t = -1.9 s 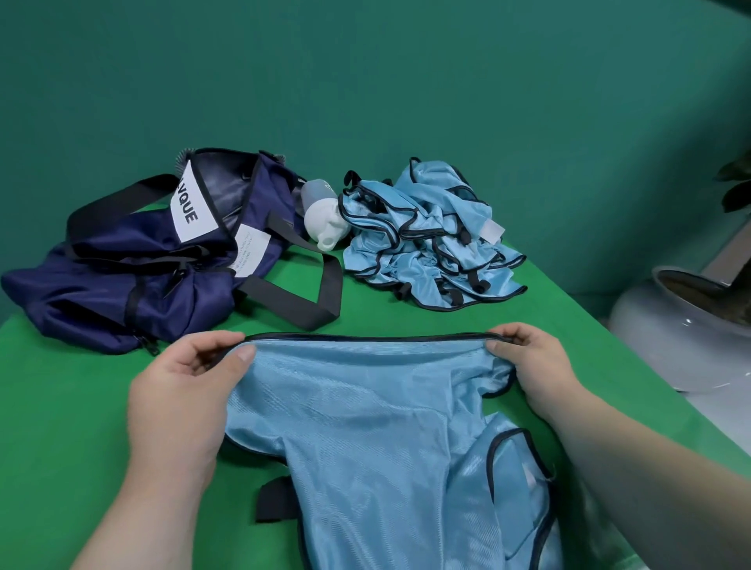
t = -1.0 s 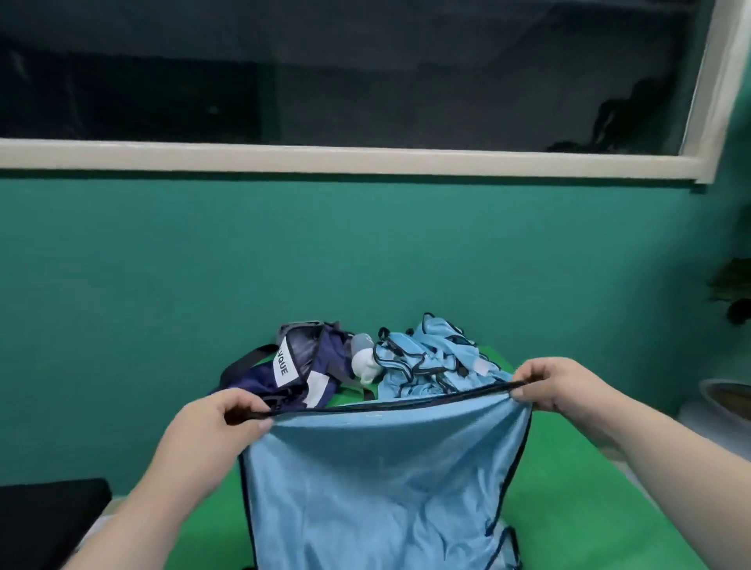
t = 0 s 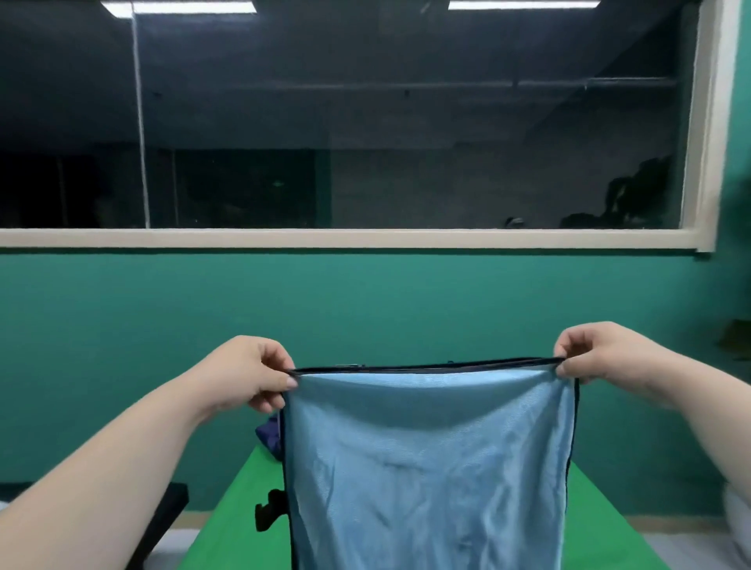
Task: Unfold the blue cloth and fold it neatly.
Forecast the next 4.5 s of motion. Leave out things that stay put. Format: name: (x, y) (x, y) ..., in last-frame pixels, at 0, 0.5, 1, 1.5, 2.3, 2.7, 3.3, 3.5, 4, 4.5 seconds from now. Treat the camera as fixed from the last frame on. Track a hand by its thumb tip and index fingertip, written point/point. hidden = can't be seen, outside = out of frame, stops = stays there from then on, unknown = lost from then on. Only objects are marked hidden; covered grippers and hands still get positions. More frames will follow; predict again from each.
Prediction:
light blue vest with black trim: (426, 494) (429, 497) (417, 401) (410, 277) (430, 527) (434, 546) outside outside outside (450, 529)
left hand: (287, 386)/(285, 381) (305, 372)/(302, 365) (334, 329)/(332, 324) (320, 227)/(320, 222) outside/(319, 566) outside outside outside (333, 559)/(338, 541) (361, 453)/(364, 442)
right hand: (557, 377)/(561, 368) (554, 370)/(563, 364) (511, 327)/(515, 319) (508, 210)/(508, 199) (576, 546)/(570, 532) outside/(592, 550) outside/(614, 564) outside/(630, 568) (564, 520)/(563, 506) (513, 451)/(517, 446)

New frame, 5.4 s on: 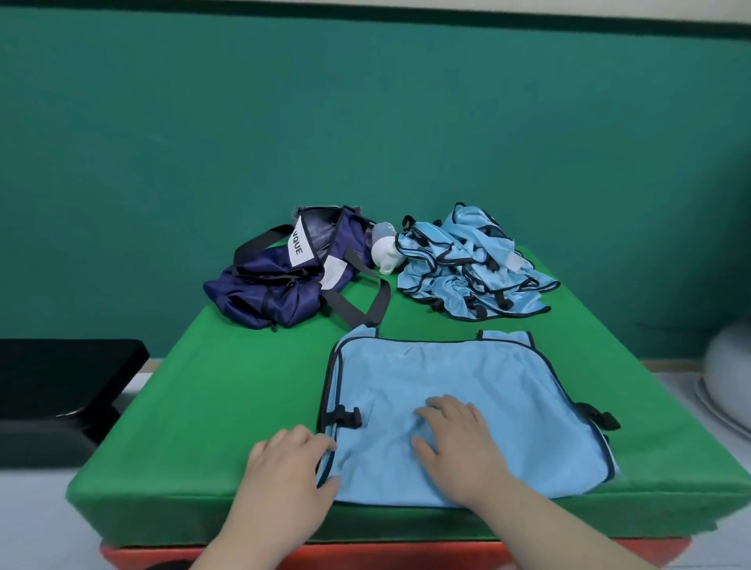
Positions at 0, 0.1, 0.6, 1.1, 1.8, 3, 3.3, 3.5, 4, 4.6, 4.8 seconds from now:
light blue vest with black trim: (452, 417) (453, 419) (450, 418) (446, 418) (427, 420) (415, 399) (413, 398) (415, 398) (424, 399) (421, 393) (419, 394)
left hand: (348, 465)/(343, 434) (327, 470)/(330, 446) (313, 465)/(322, 432) (384, 450)/(393, 451) (342, 389)/(342, 385) (324, 350)/(327, 356) (324, 349)/(327, 356) (326, 349)/(329, 356) (325, 338)/(333, 340) (353, 327)/(348, 331) (344, 316)/(338, 326)
right hand: (420, 437)/(415, 407) (419, 437)/(416, 408) (417, 437)/(416, 410) (415, 439)/(416, 414) (431, 406)/(424, 404) (363, 327)/(357, 308) (366, 329)/(368, 295) (372, 331)/(382, 316) (371, 334)/(375, 333) stops

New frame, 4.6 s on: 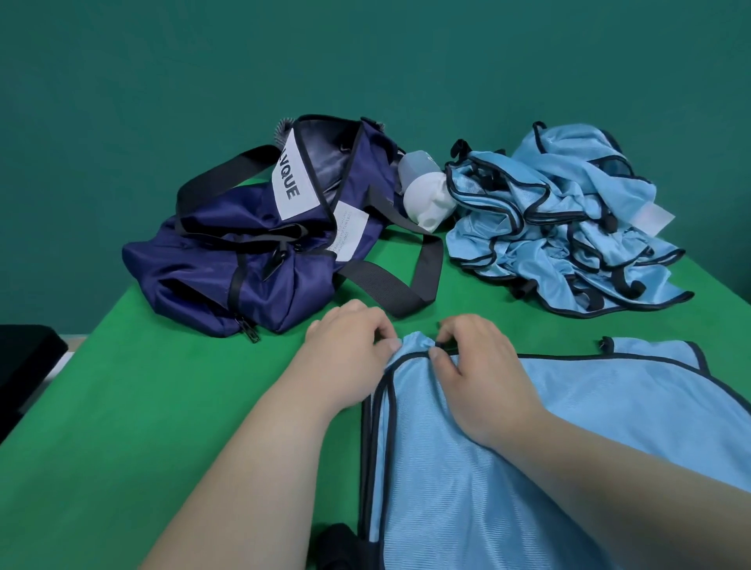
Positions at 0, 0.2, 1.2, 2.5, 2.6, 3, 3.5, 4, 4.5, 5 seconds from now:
light blue vest with black trim: (546, 476) (548, 483) (548, 489) (568, 488) (565, 487) (552, 481) (549, 485) (551, 486) (634, 532) (635, 535)
left hand: (399, 334)/(391, 342) (385, 317)/(374, 335) (415, 373)/(378, 363) (395, 340)/(406, 315) (393, 337)/(405, 319) (387, 337)/(385, 307) (465, 409)/(460, 363) (444, 462)/(446, 364) outside outside
right hand: (433, 346)/(438, 346) (438, 340)/(442, 345) (442, 333)/(438, 325) (699, 342)/(698, 348) (695, 340)/(695, 344) (672, 343)/(669, 333) (557, 402)/(557, 364) (647, 424)/(620, 365) outside outside

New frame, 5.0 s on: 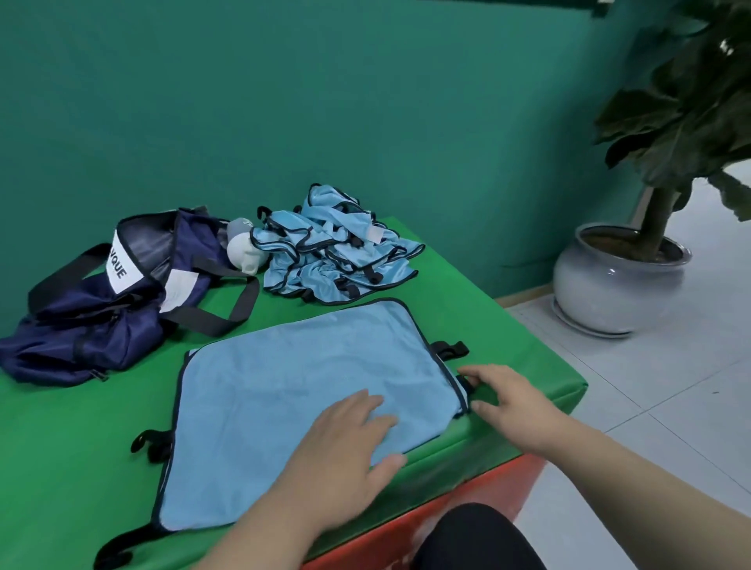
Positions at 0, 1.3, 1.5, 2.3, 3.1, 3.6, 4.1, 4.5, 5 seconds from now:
light blue vest with black trim: (311, 400) (322, 395) (317, 401) (334, 434) (324, 397) (326, 397) (321, 394) (304, 398) (302, 399)
left hand: (401, 454)/(399, 420) (276, 527)/(258, 506) (205, 547)/(194, 523) outside/(169, 562) (204, 376)/(196, 350) (234, 439)/(244, 424) (198, 466)/(218, 418) (202, 498)/(176, 492) (184, 494)/(165, 494)
right hand: (470, 405)/(458, 371) (464, 432)/(455, 399) (462, 433)/(455, 404) (509, 431)/(516, 434) (404, 330)/(409, 310) (363, 369)/(382, 333) (246, 411)/(253, 379) (238, 418)/(240, 380) (237, 419)/(240, 380)

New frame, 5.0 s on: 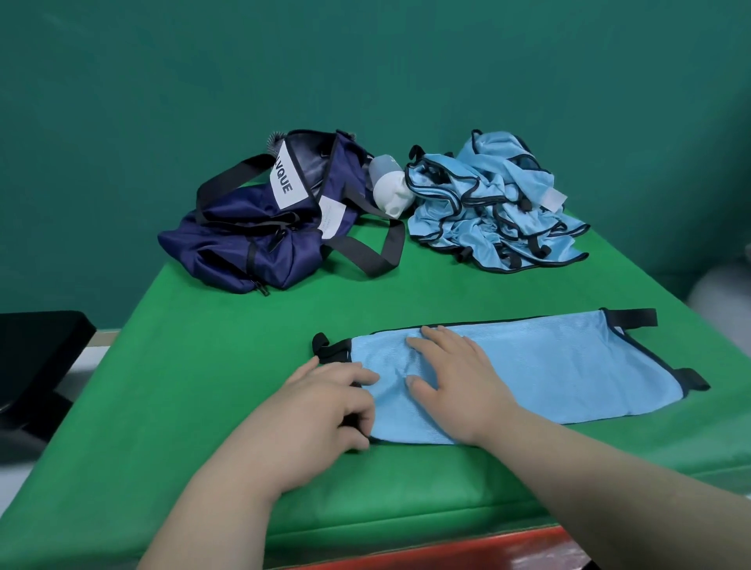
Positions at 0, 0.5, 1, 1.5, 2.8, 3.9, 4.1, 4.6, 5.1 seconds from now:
light blue vest with black trim: (505, 374) (509, 374) (509, 374) (493, 374) (515, 376) outside hidden outside (453, 319)
left hand: (371, 441)/(362, 438) (398, 445)/(390, 399) (341, 426)/(375, 398) (314, 409)/(358, 372) (410, 380)/(415, 324) (735, 283)/(721, 148) unknown
right hand: (408, 372)/(407, 330) (408, 372)/(408, 331) (413, 406)/(407, 388) (371, 439)/(372, 409) (507, 308)/(486, 303) unknown

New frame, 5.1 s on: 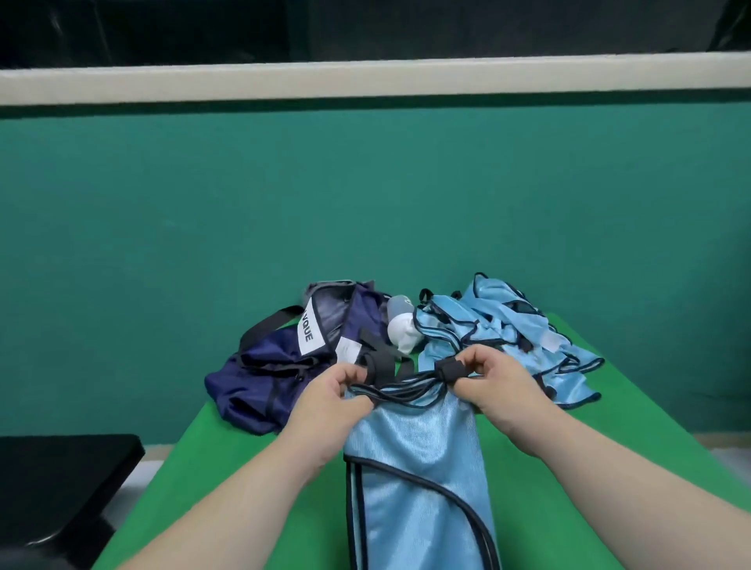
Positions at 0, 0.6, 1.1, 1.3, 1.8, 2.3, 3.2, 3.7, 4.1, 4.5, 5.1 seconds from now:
light blue vest with black trim: (419, 488) (424, 481) (435, 519) (433, 519) (428, 516) (423, 524) (420, 518) (426, 520) (429, 529) (426, 558) outside
left hand: (369, 405)/(377, 383) (377, 395)/(372, 370) outside/(413, 542) outside/(424, 553) outside/(384, 546) outside outside outside outside outside outside
right hand: (455, 389)/(454, 377) (437, 382)/(436, 376) (492, 510)/(483, 488) outside/(487, 548) outside outside outside outside outside outside outside

